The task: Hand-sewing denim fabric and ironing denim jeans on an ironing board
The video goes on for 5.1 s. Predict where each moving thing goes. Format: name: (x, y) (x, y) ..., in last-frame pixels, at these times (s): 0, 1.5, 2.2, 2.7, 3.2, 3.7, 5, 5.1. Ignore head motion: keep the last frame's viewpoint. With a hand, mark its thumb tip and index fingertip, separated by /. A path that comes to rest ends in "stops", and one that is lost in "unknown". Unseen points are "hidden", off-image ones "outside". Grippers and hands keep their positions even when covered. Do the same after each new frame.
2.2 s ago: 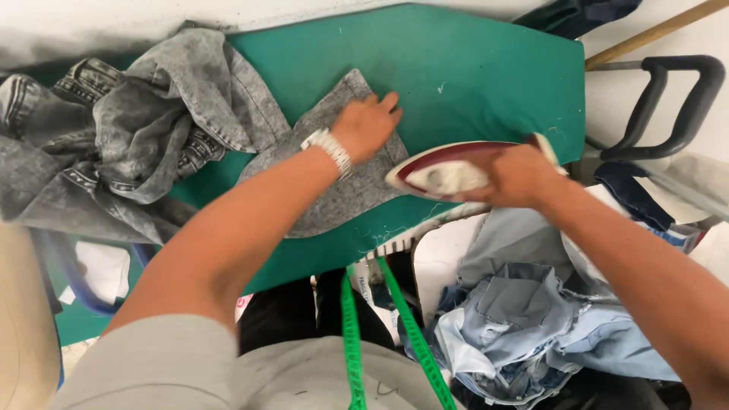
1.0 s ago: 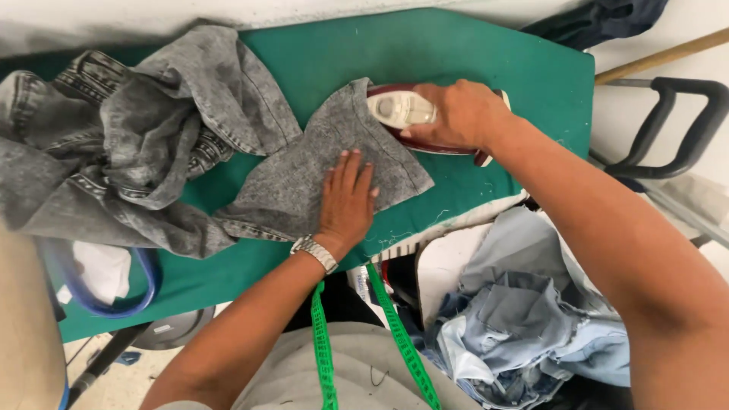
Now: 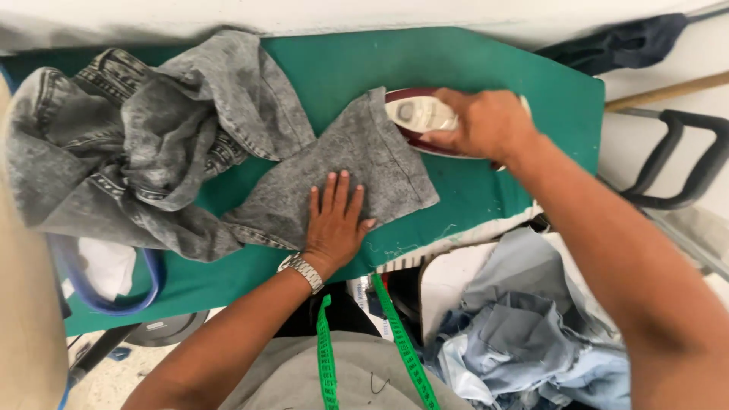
maroon and white iron: (447, 123) (441, 185) (548, 132) (514, 177) (512, 187) stops
grey acid-wash jeans: (182, 154) (179, 158) (218, 156) (220, 204) (19, 277) outside outside outside
light blue ripped jeans: (524, 347) (524, 347) (524, 347) (524, 347) (524, 347) (524, 347) (490, 398) outside
left hand: (375, 220)/(362, 186) (362, 261)/(369, 235) (266, 187)/(197, 112) (155, 191)/(156, 170) unknown
right hand: (431, 141)/(440, 99) (443, 209)/(439, 172) (553, 146)/(562, 148) (468, 184)/(509, 182) (465, 217)/(512, 211) (371, 325)/(398, 306) outside outside

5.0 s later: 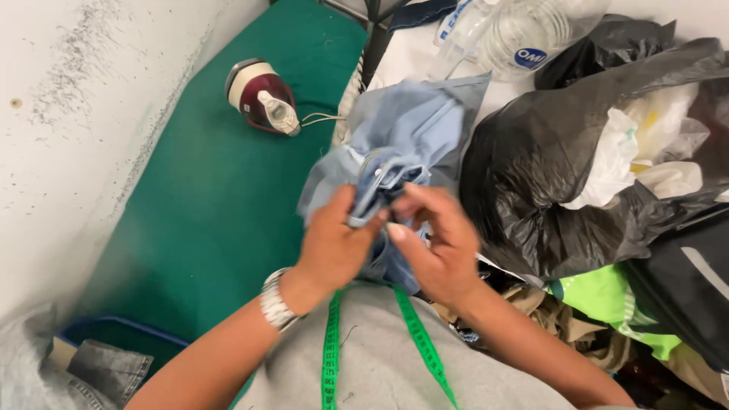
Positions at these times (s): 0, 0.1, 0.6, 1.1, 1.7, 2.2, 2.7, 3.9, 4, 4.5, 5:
light blue ripped jeans: (376, 188) (345, 216) (52, 311) (15, 339) (152, 269) (152, 300) (148, 284) (161, 289) stops
left hand: (386, 213)/(368, 209) (348, 205)/(337, 199) outside outside (197, 279)/(195, 273) (194, 257)/(196, 258) (213, 272)/(203, 246) (241, 170)/(229, 164) (244, 182)/(234, 171) (242, 181)/(241, 177) (263, 170)/(257, 178)
right hand: (388, 229)/(408, 187) (418, 237)/(433, 206) (316, 255)/(311, 246) (291, 180)/(270, 183) (297, 177)/(295, 168) (270, 162)/(274, 164) (270, 185)/(262, 168) (307, 144)/(318, 136) (283, 182)/(284, 180) (262, 183)/(259, 189) (278, 120)/(286, 99)

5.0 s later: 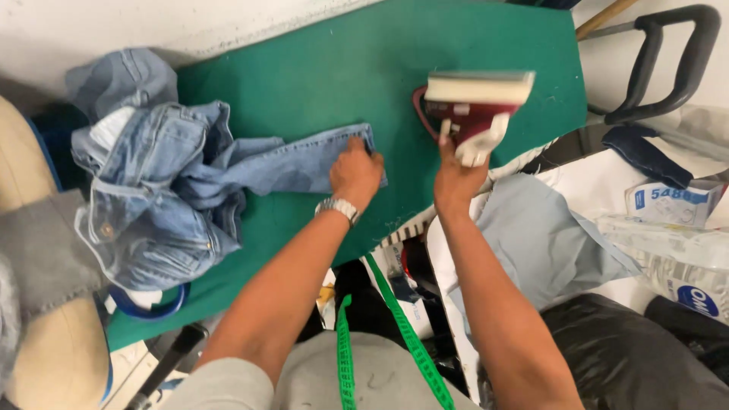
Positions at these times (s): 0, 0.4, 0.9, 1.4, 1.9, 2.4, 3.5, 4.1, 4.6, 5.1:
maroon and white iron: (473, 114) (441, 144) (408, 159) (399, 155) (402, 134) (401, 134) (478, 160) (384, 154) (389, 134) (393, 153)
light blue ripped jeans: (177, 177) (175, 182) (176, 188) (172, 183) (172, 183) (174, 176) (191, 178) (195, 183) stops
left hand: (376, 155)/(362, 154) (361, 158)/(361, 148) (365, 164)/(357, 148) (348, 164)/(333, 145) (318, 177)/(307, 158) (312, 179)/(301, 164) (362, 212)/(357, 179) (323, 171)/(327, 165) (335, 189)/(327, 170) (326, 194)/(323, 174)
right hand: (442, 136)/(470, 126) (458, 152)/(469, 112) (398, 168)/(407, 137) (388, 175)/(403, 144) (394, 142)/(412, 112) (393, 146)/(408, 112) (480, 177)/(499, 141) (389, 157)/(414, 138) (400, 145)/(407, 107) (403, 169)/(407, 133)

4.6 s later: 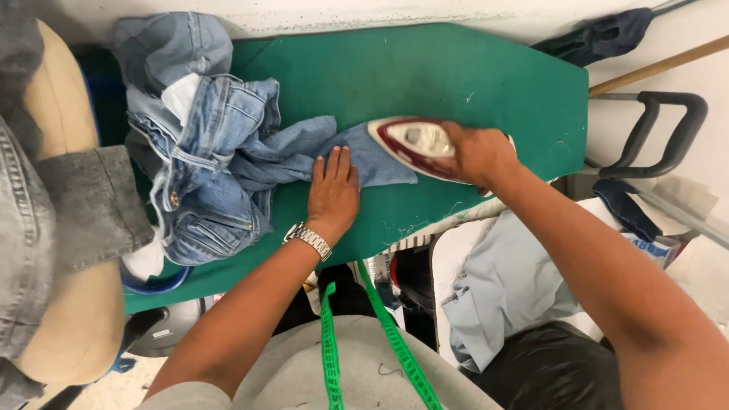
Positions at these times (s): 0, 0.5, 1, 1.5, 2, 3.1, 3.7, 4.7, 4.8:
maroon and white iron: (431, 149) (432, 168) (458, 129) (491, 184) (453, 163) (465, 165) (531, 182) (441, 146) (430, 143)
left hand: (357, 189)/(352, 169) (347, 193)/(347, 172) (388, 190)/(382, 189) (402, 164)/(398, 167) (399, 170)/(396, 172) (408, 172)/(411, 169) (380, 175)/(400, 142) (345, 133)/(333, 126) (339, 129)/(328, 130)
right hand: (433, 160)/(444, 127) (432, 183)/(440, 150) (452, 127)/(482, 109) (488, 199)/(503, 166) (444, 172)/(455, 141) (462, 174)/(475, 145) (537, 204)/(559, 166) (447, 151)/(465, 124) (429, 143)/(448, 122)

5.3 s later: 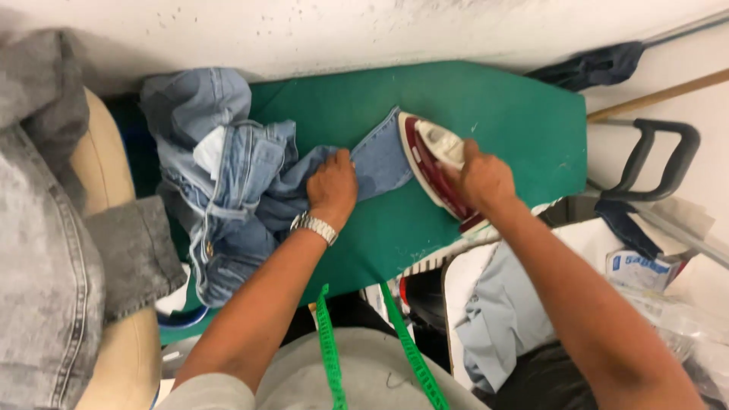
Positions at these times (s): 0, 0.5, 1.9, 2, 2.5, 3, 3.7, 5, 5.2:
maroon and white iron: (440, 167) (415, 160) (457, 137) (469, 136) (570, 134) (539, 178) (530, 184) stops
light blue ripped jeans: (239, 182) (239, 188) (240, 187) (241, 184) (244, 183) (244, 186) (248, 195) (297, 199) (297, 189)
left hand: (352, 166)/(345, 164) (340, 162)/(337, 147) (336, 181)/(327, 173) (340, 188)/(328, 171) (356, 187)/(337, 163) (328, 291)/(333, 276) (230, 154)/(213, 154) (402, 241)/(407, 233) (376, 207)/(377, 208)
right hand: (442, 166)/(467, 154) (429, 173)/(439, 136) (461, 143)/(478, 110) (473, 139)/(492, 108) (558, 149)/(569, 159) (489, 185)/(530, 183) (327, 179)/(326, 180) (555, 334)/(561, 321) (550, 347)/(552, 348)

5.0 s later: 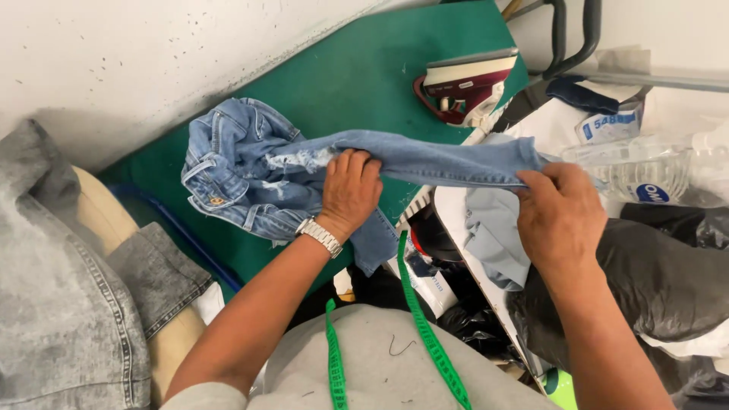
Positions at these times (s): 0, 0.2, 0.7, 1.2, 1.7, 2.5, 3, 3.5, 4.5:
maroon and white iron: (465, 88) (465, 88) (465, 88) (465, 88) (465, 88) (454, 51) (404, 135) (387, 143) (395, 141)
light blue ripped jeans: (273, 171) (270, 164) (217, 160) (220, 163) (209, 174) (202, 170) (213, 177) stops
left hand: (376, 174)/(377, 165) (346, 159)/(348, 160) (272, 193)/(282, 173) (377, 129)/(380, 112) (376, 120)/(367, 103) (392, 152)/(380, 150) (376, 200)/(359, 181) (360, 204)/(342, 190) (349, 210)/(340, 194)
right hand: (527, 187)/(525, 173) (522, 195)/(523, 195) (402, 112)/(395, 118) (367, 175)/(370, 153) (396, 178)/(398, 163) (462, 85)/(481, 56) (404, 142)/(401, 116) (386, 155)/(382, 128) (398, 152)/(391, 125)

